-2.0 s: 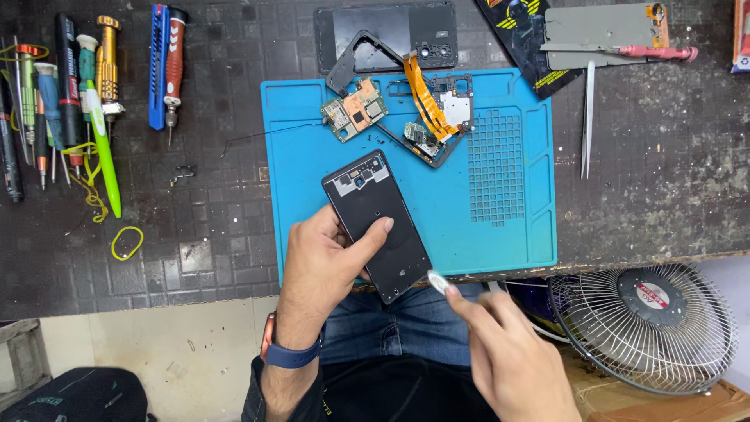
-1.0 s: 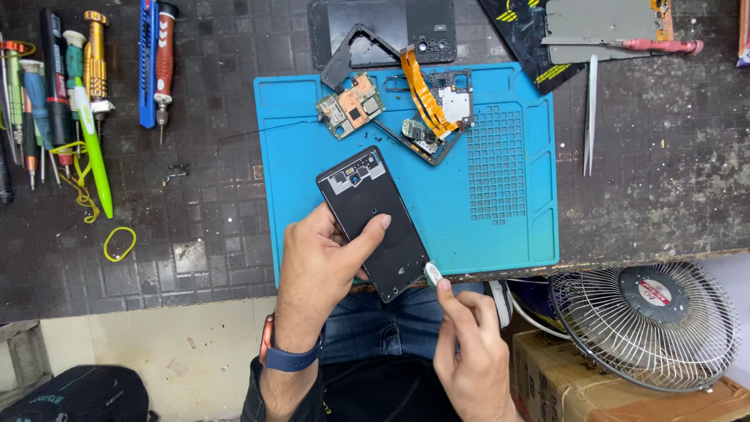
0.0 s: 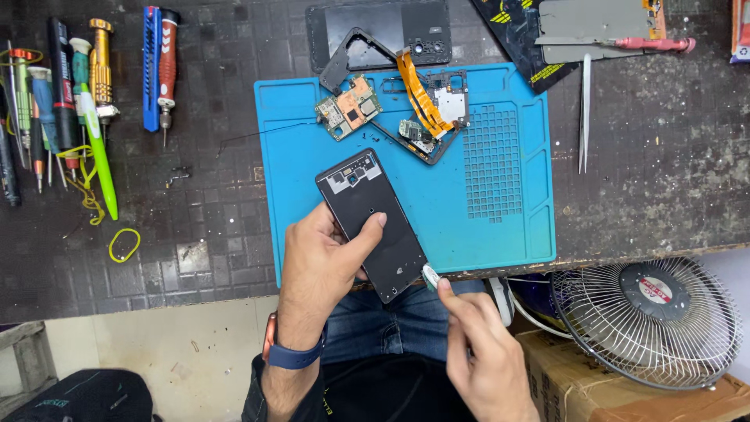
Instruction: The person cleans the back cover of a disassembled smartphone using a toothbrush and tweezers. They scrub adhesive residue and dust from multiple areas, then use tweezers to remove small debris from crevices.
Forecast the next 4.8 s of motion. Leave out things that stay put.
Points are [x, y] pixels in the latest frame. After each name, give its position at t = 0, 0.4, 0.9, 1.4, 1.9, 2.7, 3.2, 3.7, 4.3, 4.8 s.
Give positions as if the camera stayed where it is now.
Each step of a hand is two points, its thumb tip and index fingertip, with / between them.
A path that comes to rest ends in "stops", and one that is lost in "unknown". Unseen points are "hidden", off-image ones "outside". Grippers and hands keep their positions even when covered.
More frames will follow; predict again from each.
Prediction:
black smartphone panel: [373, 225] [370, 227] [370, 226] [368, 226] [369, 225] [370, 225] [369, 224] [366, 222] [360, 224] [352, 229]
white and orange toothbrush: [457, 319] [485, 317] [497, 328] [488, 317] [505, 307] [494, 317] [505, 337] [466, 287] [467, 272] [497, 273]
left hand: [381, 217]/[375, 211] [379, 216]/[373, 212] [379, 214]/[370, 212] [378, 214]/[370, 216] [377, 212]/[370, 207] [378, 212]/[372, 216] [376, 210]/[371, 208] [377, 215]/[372, 214] [365, 220]/[365, 217] [356, 226]/[355, 217]
right hand: [453, 318]/[444, 283] [464, 307]/[445, 274] [466, 317]/[441, 270] [457, 311]/[436, 262] [483, 295]/[465, 250] [462, 313]/[441, 263] [475, 325]/[447, 275] [429, 263]/[438, 249] [435, 243]/[438, 237] [476, 248]/[475, 256]

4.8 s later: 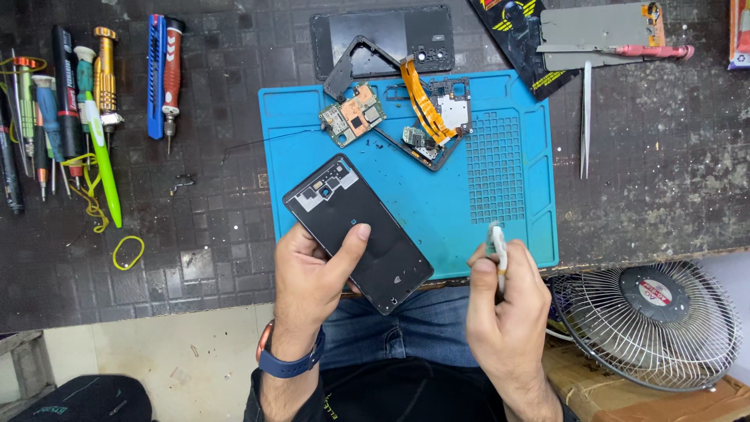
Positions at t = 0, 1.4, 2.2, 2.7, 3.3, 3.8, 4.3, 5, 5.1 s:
black smartphone panel: [357, 234] [366, 258] [372, 277] stops
white and orange toothbrush: [503, 279] [452, 236] [441, 253] [451, 288] [468, 307] [478, 314] [461, 294] [447, 297] [477, 336]
left hand: [362, 232]/[361, 222] [364, 240]/[343, 198] [372, 244]/[359, 199] stops
right hand: [482, 254]/[481, 262] [435, 248]/[445, 158] [419, 259]/[385, 212] [426, 291]/[393, 229] [447, 312]/[405, 250] [453, 316]/[412, 262] [438, 302]/[406, 251] [435, 308]/[410, 260] [465, 348]/[428, 293]

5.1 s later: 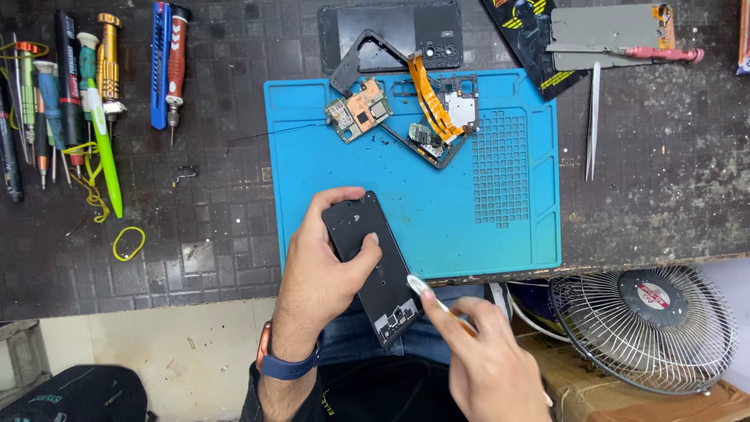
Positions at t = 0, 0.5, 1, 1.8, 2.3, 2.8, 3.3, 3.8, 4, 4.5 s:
white and orange toothbrush: [476, 336] [453, 301] [487, 355] [471, 356] [477, 366] [465, 365] [468, 362] [475, 317] [447, 275] [443, 213]
left hand: [374, 238]/[359, 196] [376, 236]/[361, 194] [373, 237]/[358, 195] [375, 235]/[362, 193] [375, 235]/[361, 194] [376, 236]/[362, 195] [376, 236]/[362, 195] [378, 239]/[365, 195] [379, 240]/[366, 194] [378, 257]/[367, 203]
right hand: [463, 347]/[428, 292] [433, 298]/[409, 251] [479, 363]/[459, 322] [464, 368]/[438, 328] [466, 379]/[444, 336] [455, 373]/[429, 337] [462, 381]/[432, 336] [466, 321]/[454, 278] [435, 288]/[408, 238] [409, 207]/[419, 182]

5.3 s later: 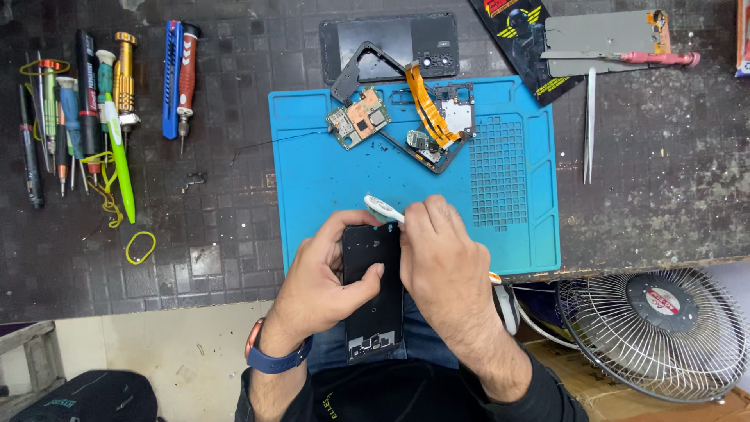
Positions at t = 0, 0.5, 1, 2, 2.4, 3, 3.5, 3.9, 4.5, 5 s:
white and orange toothbrush: [434, 239] [497, 242] [590, 245] [457, 245] [455, 248] [505, 257] [490, 271] [450, 257] [451, 269] [438, 264]
left hand: [381, 271]/[377, 222] [376, 270]/[370, 220] [374, 271]/[369, 220] [382, 263]/[389, 249] [377, 261]/[389, 248] [374, 261]/[388, 250] [374, 264]/[385, 250] [382, 268]/[388, 255] [378, 274]/[385, 262] [384, 264]/[384, 253]
right hand: [408, 230]/[415, 228] [480, 220]/[487, 234] [564, 233]/[578, 217] [437, 261]/[405, 231] [437, 263]/[411, 238] [482, 263]/[456, 239] [455, 258]/[455, 236] [415, 254]/[418, 233] [414, 261]/[422, 244] [414, 246]/[421, 239]

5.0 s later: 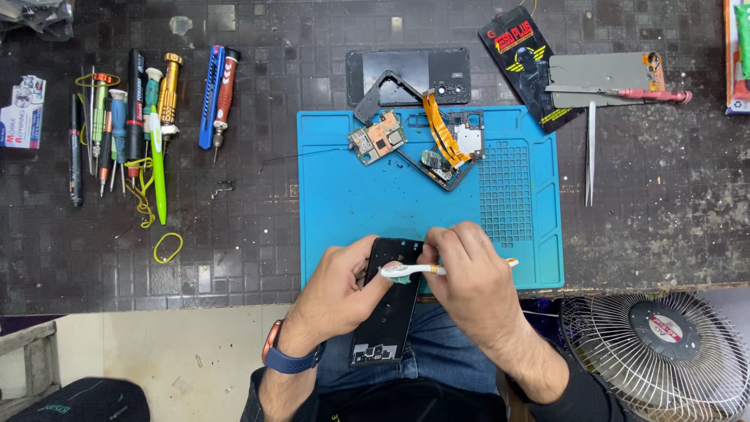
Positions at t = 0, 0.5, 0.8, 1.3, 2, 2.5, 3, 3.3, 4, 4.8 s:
white and orange toothbrush: [449, 268] [502, 265] [467, 252] [468, 250] [480, 239] [466, 245] [466, 240] [507, 253] [467, 242] [451, 236]
right hand: [426, 253]/[433, 244] [478, 242]/[486, 234] [440, 249]/[442, 231] [430, 245]/[439, 237] [453, 233]/[459, 220] [428, 244]/[435, 232] [432, 241]/[439, 227] [474, 254]/[476, 240] [432, 242]/[435, 222] [417, 241]/[421, 228]

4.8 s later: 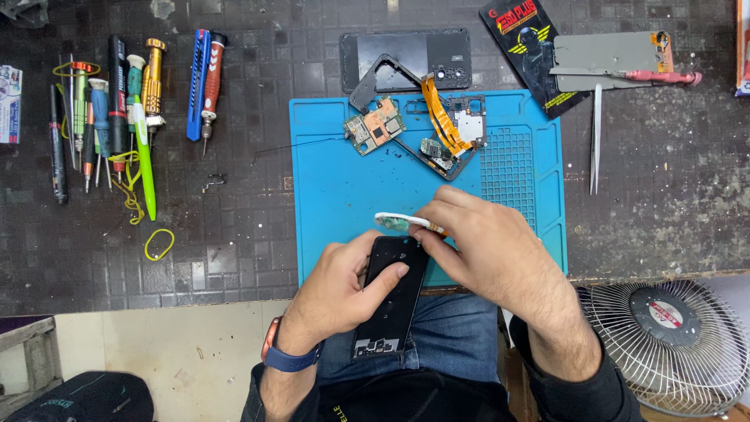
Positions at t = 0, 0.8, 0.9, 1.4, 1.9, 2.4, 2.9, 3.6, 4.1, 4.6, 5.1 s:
black smartphone panel: [390, 298] [392, 296] [393, 294] [389, 300] [390, 296] [389, 297] [387, 298] [387, 303] [382, 311] [379, 324] [361, 275]
white and orange toothbrush: [451, 232] [452, 217] [461, 209] [453, 237] [475, 236] [470, 234] [469, 236] [502, 245] [438, 243] [440, 256] [468, 280]
left hand: [405, 269]/[398, 246] [403, 268]/[391, 256] [401, 266]/[392, 254] [400, 266]/[394, 252] [403, 262]/[401, 245] [402, 262]/[400, 247] [401, 266]/[404, 246] [401, 269]/[398, 265] [406, 278]/[396, 273] [400, 296]/[406, 268] [321, 367]/[343, 202]
right hand: [416, 237]/[421, 224] [434, 231]/[436, 213] [446, 218]/[444, 202] [431, 253]/[402, 234] [447, 251]/[420, 239] [437, 247]/[411, 238] [438, 251]/[413, 241] [477, 247]/[467, 232] [405, 256]/[405, 236] [405, 269]/[410, 249] [460, 259]/[436, 257]

